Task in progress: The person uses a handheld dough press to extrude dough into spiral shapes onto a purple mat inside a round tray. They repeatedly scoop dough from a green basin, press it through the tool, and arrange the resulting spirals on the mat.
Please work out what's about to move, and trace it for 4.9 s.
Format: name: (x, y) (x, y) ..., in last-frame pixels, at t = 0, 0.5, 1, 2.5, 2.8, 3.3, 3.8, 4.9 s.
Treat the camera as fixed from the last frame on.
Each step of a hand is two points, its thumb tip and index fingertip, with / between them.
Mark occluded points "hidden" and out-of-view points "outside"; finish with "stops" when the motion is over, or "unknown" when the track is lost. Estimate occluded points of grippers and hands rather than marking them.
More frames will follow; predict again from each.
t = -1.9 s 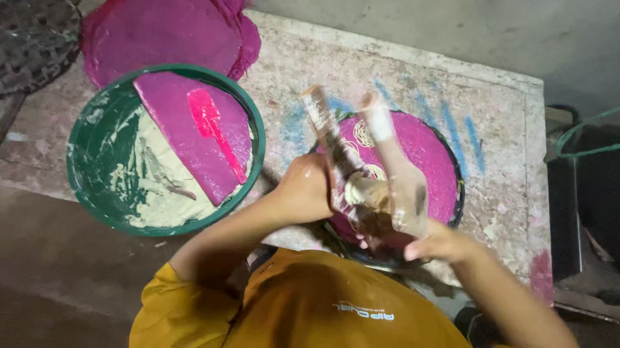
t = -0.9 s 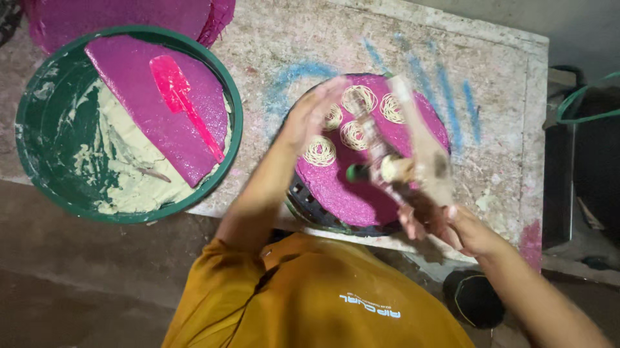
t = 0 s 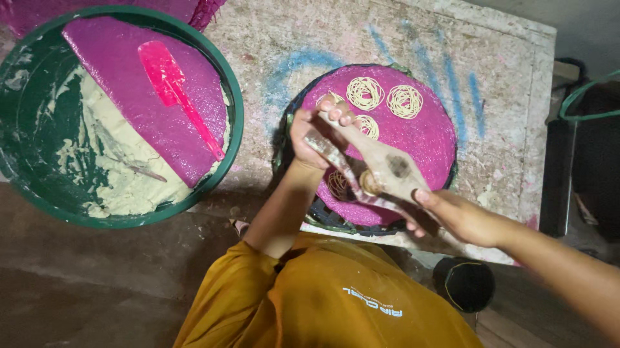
wooden dough press: (386, 174) (388, 167) (385, 153) (409, 147) (422, 134) (436, 131) (425, 190) (425, 193)
left hand: (310, 110)/(325, 111) (314, 102)/(328, 104) (332, 125)/(344, 142) (344, 73)/(357, 84) (362, 62)/(378, 71) (378, 142)/(378, 118) (355, 110)/(393, 109) (368, 111)/(377, 131)
right hand: (422, 192)/(414, 226) (424, 186)/(419, 218) (421, 178)/(409, 188) (440, 166)/(433, 200) (452, 156)/(449, 183) (454, 155)/(444, 175) (461, 204)/(440, 234) (454, 216)/(449, 238)

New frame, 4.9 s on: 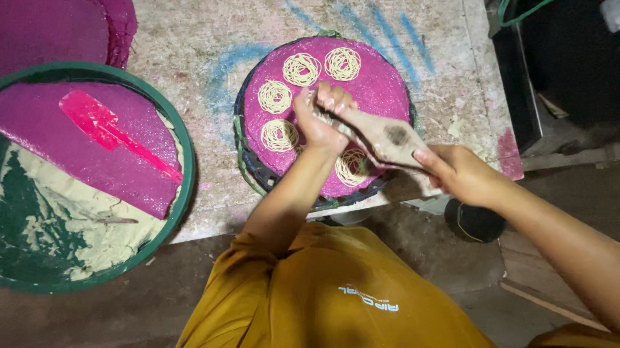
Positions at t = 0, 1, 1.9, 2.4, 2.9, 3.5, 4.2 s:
wooden dough press: (386, 141) (405, 132) (395, 112) (411, 105) (443, 95) (294, 228) (91, 208)
left hand: (304, 83)/(319, 99) (328, 86)/(354, 94) (324, 54)/(341, 73) (357, 58)/(377, 76) (364, 134)/(372, 95) (341, 254)/(345, 255) (78, 259)/(108, 242)
right hand: (420, 154)/(425, 176) (442, 150)/(427, 177) (427, 124)/(426, 146) (443, 120)/(446, 138) (466, 118)/(461, 139) (369, 225)/(364, 159) (114, 125)/(100, 108)

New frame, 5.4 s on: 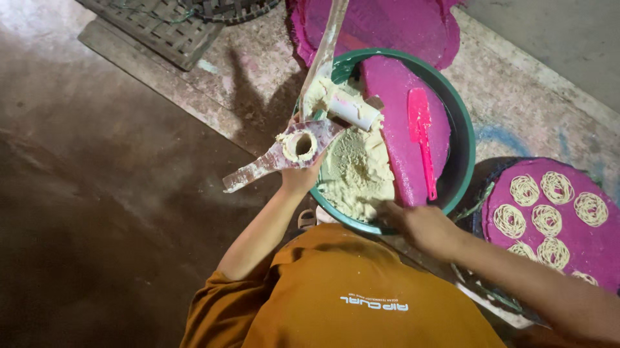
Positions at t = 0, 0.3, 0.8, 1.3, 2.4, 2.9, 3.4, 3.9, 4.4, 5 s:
wooden dough press: (305, 130) (306, 130) (329, 130) (342, 145) (323, 88) (328, 104) (324, 127) (341, 130) (315, 86) (294, 55)
flat wooden dough spatula: hidden hidden (412, 179) (406, 158) (364, 167) (394, 164) (375, 156) (366, 148) (358, 141) (370, 172)
left hand: (327, 146)/(319, 128) (328, 147)/(313, 121) (342, 142)/(341, 114) (361, 167)/(367, 136) (331, 104)/(331, 78) (327, 105)/(313, 64) (330, 151)/(331, 128) (353, 153)/(362, 125) (333, 99)/(317, 57) (305, 88)/(302, 76)
right hand: (394, 224)/(375, 201) (375, 238)/(365, 227) (443, 198)/(433, 200) (436, 157)/(434, 159) (385, 178)/(380, 186) (405, 166)/(399, 179) (422, 174)/(411, 160) (380, 165)/(369, 145) (367, 153)/(371, 151) (378, 176)/(374, 177)

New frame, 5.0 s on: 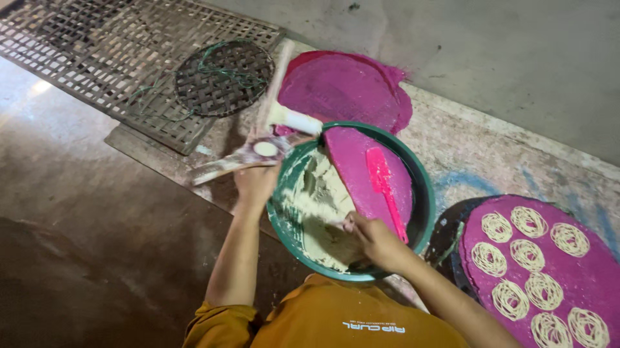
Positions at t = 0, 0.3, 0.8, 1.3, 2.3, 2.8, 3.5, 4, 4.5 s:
wooden dough press: (267, 137) (410, 201) (557, 292) outside outside outside (615, 291) (615, 285) (617, 281)
purple mat with dough spirals: (542, 276) (542, 276) (542, 276) (542, 276) (502, 267) (550, 278) stops
round black woven tray: (531, 278) (531, 278) (531, 278) (531, 278) (500, 265) (540, 274) stops
flat wooden dough spatula: (341, 225) (341, 231) (342, 242) (343, 252) stops
left hand: (279, 161)/(277, 152) (379, 235)/(392, 223) (544, 298)/(544, 286) outside (442, 227)/(427, 207) (596, 252)/outside (554, 207)/(566, 210) (552, 200)/(574, 206) (521, 280)/(529, 245)
right hand: (349, 228)/(346, 230) (474, 209)/(473, 157) outside outside outside outside outside outside outside/(615, 327)

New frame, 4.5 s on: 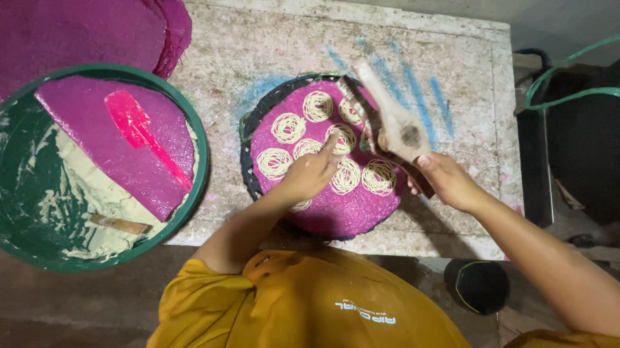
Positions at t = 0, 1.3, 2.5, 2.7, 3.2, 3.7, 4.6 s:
wooden dough press: (397, 133) (346, 201) (378, 208) (402, 202) (467, 197) (438, 199) (460, 212)
left hand: (331, 165)/(332, 128) (271, 141)/(285, 148) (297, 138)/(328, 139) (325, 123)/(346, 142) (254, 147)/(254, 137) (262, 114)/(262, 109) (275, 93)/(275, 89)
right hand: (421, 158)/(407, 175) (389, 202)/(394, 233) (419, 210)/(407, 236) (444, 207)/(430, 237) (456, 221)/(484, 220) (422, 215)/(456, 222) (377, 215)/(375, 203)

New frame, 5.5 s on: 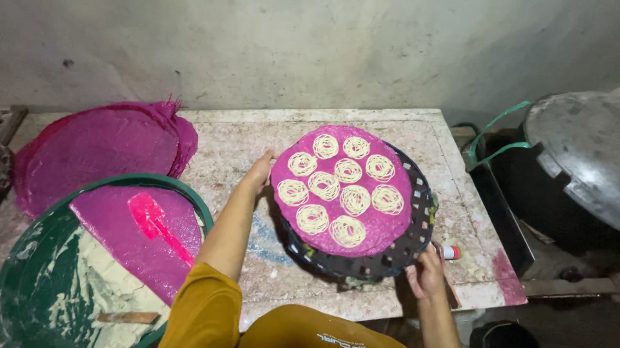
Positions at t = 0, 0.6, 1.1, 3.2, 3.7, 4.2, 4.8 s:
wooden dough press: (441, 261) (441, 261) (441, 261) hidden hidden hidden (506, 268)
purple mat with dough spirals: (341, 190) (399, 168) (419, 148) (401, 147) stops
round black woven tray: (356, 208) (404, 189) (414, 172) hidden hidden (322, 240) (322, 240)
empty purple mesh mat: (102, 150) (102, 150) (102, 150) (102, 150) (114, 153) (73, 173) (186, 73)
left hand: (277, 142)/(296, 156) (339, 142)/(365, 140) (362, 151)/(365, 146) outside (63, 188)/(70, 186) (54, 153)/(60, 151) (195, 105)/(185, 105)
right hand: (415, 247)/(412, 222) (432, 218)/(445, 204) (430, 201)/(442, 192) unknown

